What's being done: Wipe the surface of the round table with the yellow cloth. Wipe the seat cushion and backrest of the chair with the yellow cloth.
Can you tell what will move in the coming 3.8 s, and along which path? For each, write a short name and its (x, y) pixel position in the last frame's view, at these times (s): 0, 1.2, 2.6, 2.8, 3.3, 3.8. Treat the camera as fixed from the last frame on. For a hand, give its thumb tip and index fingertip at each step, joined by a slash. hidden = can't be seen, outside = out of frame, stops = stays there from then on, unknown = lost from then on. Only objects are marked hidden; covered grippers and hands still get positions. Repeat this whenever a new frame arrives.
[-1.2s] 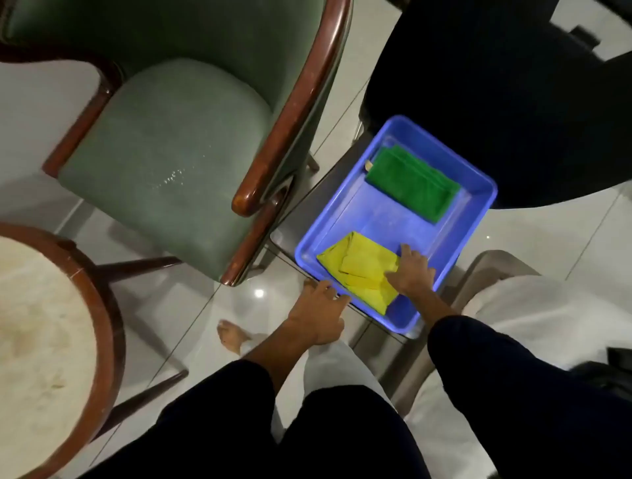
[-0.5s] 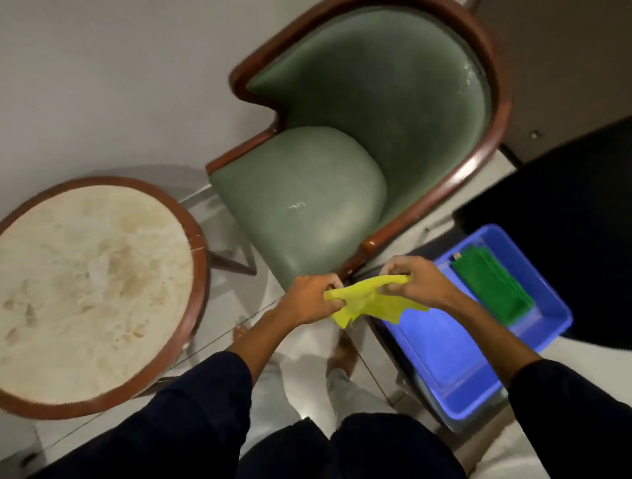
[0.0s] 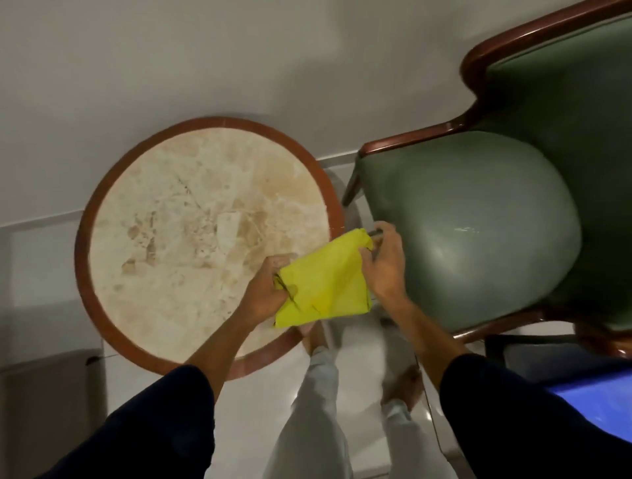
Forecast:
yellow cloth: (326, 281) (330, 232) (464, 231) (469, 192) (516, 267) (450, 206)
left hand: (294, 291)/(292, 264) (222, 231)/(211, 211) (415, 192)/(409, 174) (414, 195)/(404, 175) (408, 195)/(405, 175) (399, 189)/(391, 182)
right hand: (361, 250)/(373, 230) (304, 240)/(316, 211) (437, 229)/(456, 209) (447, 200)/(457, 177) (489, 251)/(519, 257) (423, 197)/(440, 183)

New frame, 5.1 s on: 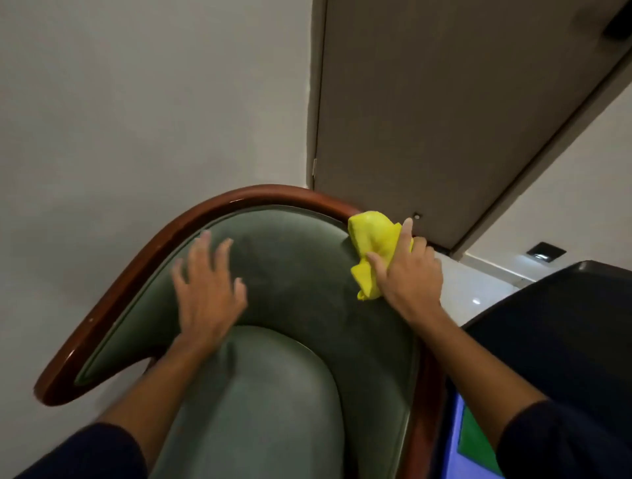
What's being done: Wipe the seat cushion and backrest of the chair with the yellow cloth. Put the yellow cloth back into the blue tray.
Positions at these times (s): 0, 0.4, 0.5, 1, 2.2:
yellow cloth: (375, 249) (315, 212) (260, 221) (261, 261) outside
left hand: (237, 282)/(215, 240) (221, 292)/(181, 253) (207, 280)/(176, 252) (219, 297)/(178, 256) outside
right hand: (370, 254)/(408, 224) (292, 230)/(301, 195) (247, 248)/(247, 211) (305, 297)/(279, 280) outside

